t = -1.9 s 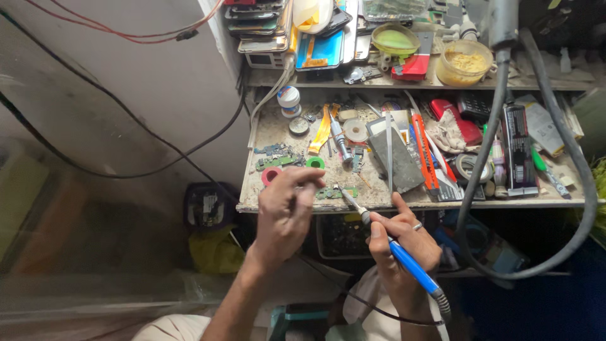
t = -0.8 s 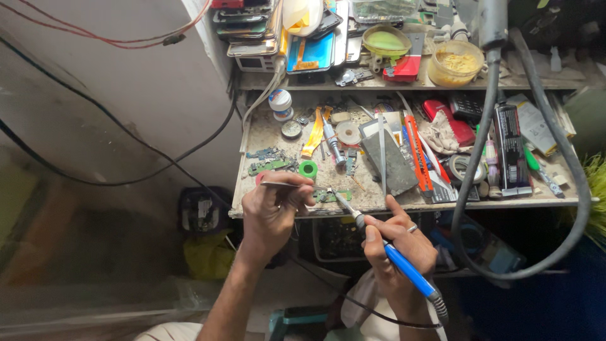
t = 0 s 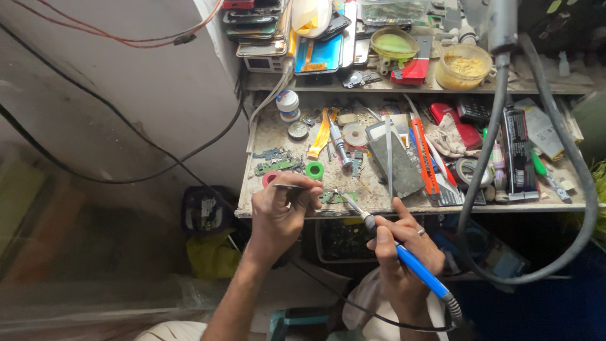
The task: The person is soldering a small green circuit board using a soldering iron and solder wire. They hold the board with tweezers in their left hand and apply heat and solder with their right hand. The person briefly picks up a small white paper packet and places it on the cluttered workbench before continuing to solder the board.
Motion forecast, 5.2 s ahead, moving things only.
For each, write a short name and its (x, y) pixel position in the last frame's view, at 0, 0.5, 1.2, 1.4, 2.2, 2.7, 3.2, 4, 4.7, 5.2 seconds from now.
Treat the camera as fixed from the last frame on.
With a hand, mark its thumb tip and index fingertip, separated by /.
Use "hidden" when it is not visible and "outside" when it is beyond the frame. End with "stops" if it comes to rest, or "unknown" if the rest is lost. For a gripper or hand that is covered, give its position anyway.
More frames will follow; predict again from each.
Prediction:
blue-handled soldering iron: (403, 256) (406, 255) (404, 253) (403, 254) (398, 243) (394, 243) (390, 243) (394, 233) (382, 242) (384, 247)
metal tweezers: (299, 188) (302, 188) (300, 188) (301, 188) (298, 181) (298, 178) (298, 178) (298, 181) (294, 185) (228, 194)
left hand: (318, 190)/(312, 185) (317, 190)/(313, 186) (316, 191)/(310, 185) (317, 191)/(311, 187) (317, 183)/(307, 182) (315, 179)/(307, 178) (315, 179)/(307, 178) (315, 181)/(306, 180) (316, 185)/(307, 178) (240, 191)/(226, 188)
right hand: (383, 229)/(379, 223) (388, 228)/(383, 228) (388, 226)/(382, 226) (386, 225)/(379, 230) (377, 223)/(387, 203) (372, 223)/(375, 214) (369, 222)/(371, 215) (375, 214)/(380, 205) (357, 218)/(364, 206) (357, 223)/(362, 212)

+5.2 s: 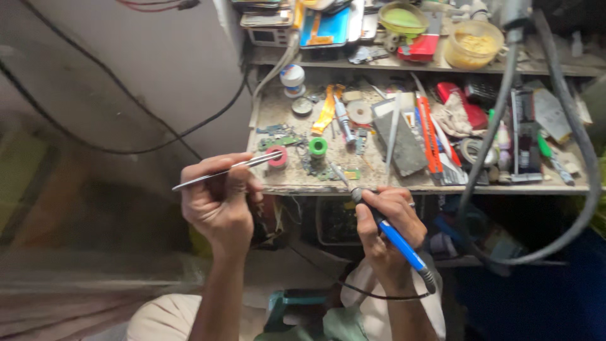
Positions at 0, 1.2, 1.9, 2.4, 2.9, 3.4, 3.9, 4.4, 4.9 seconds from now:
blue-handled soldering iron: (386, 228) (344, 228) (330, 221) (263, 177) (304, 121) (289, 181) (310, 156) (304, 191) (347, 222)
metal tweezers: (227, 171) hidden hidden (179, 225) (207, 197) (233, 172) (240, 174) (247, 171) (254, 167)
pink solder wire spool: (276, 157) (272, 188) (225, 211) (201, 222) (237, 194) (246, 173) (245, 178) (256, 176) (261, 174)
left hand: (240, 169)/(225, 165) (276, 199)/(273, 173) (227, 221)/(223, 191) (205, 235)/(196, 204) (245, 204)/(240, 176) (253, 182)/(250, 151) (244, 189)/(249, 161) (266, 183)/(251, 161) (280, 182)/(254, 163)
right hand: (359, 204)/(365, 193) (314, 208)/(321, 190) (309, 199)/(309, 190) (271, 169)/(248, 152) (294, 107)/(282, 91) (268, 177)/(270, 159) (294, 149)/(296, 137) (293, 173)/(292, 161) (331, 196)/(339, 194)

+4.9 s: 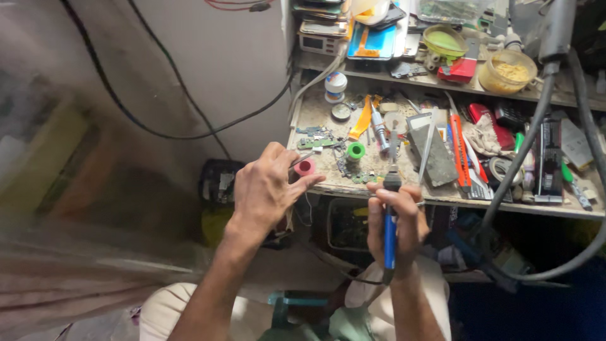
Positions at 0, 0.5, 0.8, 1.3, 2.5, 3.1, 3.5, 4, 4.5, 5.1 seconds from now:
blue-handled soldering iron: (389, 220) (381, 223) (380, 222) (379, 226) (385, 230) (377, 226) (376, 224) (378, 227) (374, 231) (367, 224)
metal tweezers: (297, 161) (308, 157) (299, 165) (312, 164) (264, 130) (285, 144) (285, 146) (283, 146) (287, 153) (287, 154)
left hand: (321, 178)/(297, 157) (328, 182)/(308, 148) (312, 177)/(303, 156) (308, 184)/(322, 156) (248, 104)/(286, 116) (296, 145)/(294, 139) (295, 147)/(291, 142) (291, 148)/(288, 142) (297, 153)/(295, 151) (297, 153)/(294, 152)
right hand: (374, 195)/(384, 193) (362, 200)/(370, 187) (359, 200)/(369, 186) (360, 199)/(367, 186) (361, 204)/(371, 185) (358, 205)/(367, 189) (358, 204)/(367, 187) (358, 206)/(365, 187) (355, 207)/(359, 188) (351, 206)/(353, 186)

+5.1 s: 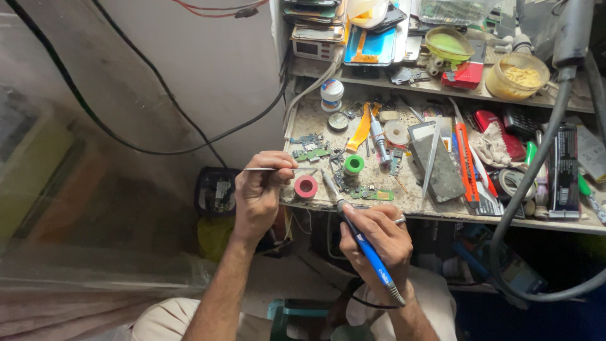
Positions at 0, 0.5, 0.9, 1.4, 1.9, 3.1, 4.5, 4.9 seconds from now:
blue-handled soldering iron: (365, 244) (413, 247) (474, 246) (455, 250) (450, 250) (442, 243) stops
metal tweezers: (279, 170) (272, 159) (331, 193) (342, 198) (345, 199) (346, 181) stops
left hand: (290, 168)/(287, 167) (277, 161)/(274, 154) (340, 192)/(338, 185) (353, 195)/(352, 188) (355, 195)/(355, 189) (355, 180)/(354, 178) stops
right hand: (348, 224)/(349, 204) (387, 227)/(390, 208) (455, 224)/(451, 210) (434, 224)/(435, 217) (428, 223)/(429, 217) (424, 217)/(426, 216) stops

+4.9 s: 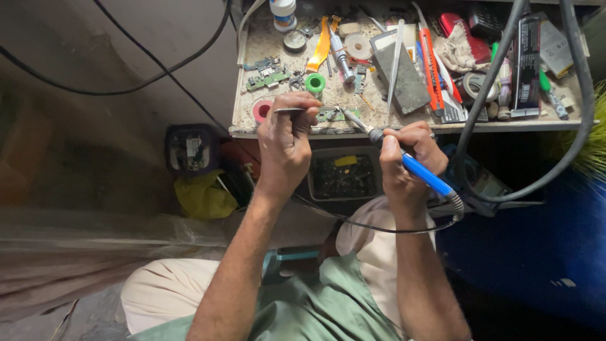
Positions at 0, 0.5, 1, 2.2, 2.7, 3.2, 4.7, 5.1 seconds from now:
blue-handled soldering iron: (407, 161) (411, 161) (413, 160) (412, 161) (406, 165) (404, 165) (425, 165) (474, 172)
metal tweezers: (303, 110) (303, 110) (303, 110) (304, 112) (302, 114) (299, 111) (303, 104) (350, 111)
left hand: (313, 108)/(310, 103) (312, 108)/(310, 103) (311, 108)/(311, 104) (312, 111)/(310, 105) (312, 112)/(310, 107) (309, 108)/(310, 105) (312, 102)/(310, 94) (351, 112)/(345, 108)
right hand: (389, 139)/(392, 139) (391, 137)/(395, 137) (394, 136)/(395, 137) (393, 135)/(394, 140) (387, 142)/(392, 144) (384, 140)/(391, 144) (408, 137)/(407, 133) (473, 145)/(475, 135)

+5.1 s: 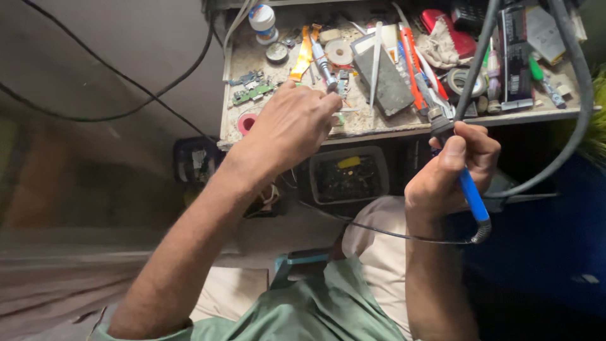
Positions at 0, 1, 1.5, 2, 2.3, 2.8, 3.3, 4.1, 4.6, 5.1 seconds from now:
blue-handled soldering iron: (460, 169) (453, 168) (454, 169) (451, 169) (448, 168) (400, 166) stops
metal tweezers: (333, 114) (345, 109) (346, 117) (335, 102) (325, 103) (276, 93) (286, 104) (295, 116) stops
small green circuit board: (338, 120) (333, 119) (331, 121) (340, 121) (341, 118) (329, 105) stops
left hand: (334, 114)/(329, 111) (335, 89)/(343, 102) (334, 101)/(348, 113) (333, 108)/(314, 103) (329, 124)/(326, 102) (281, 67)/(307, 56) (301, 110)/(295, 96) (311, 116)/(306, 106) (309, 113)/(304, 105) (309, 117)/(300, 102)
right hand: (456, 141)/(460, 130) (444, 142)/(448, 132) (444, 140)/(448, 131) (439, 142)/(447, 129) (437, 142)/(445, 129) (379, 144)/(380, 122) (383, 137)/(388, 138) stops

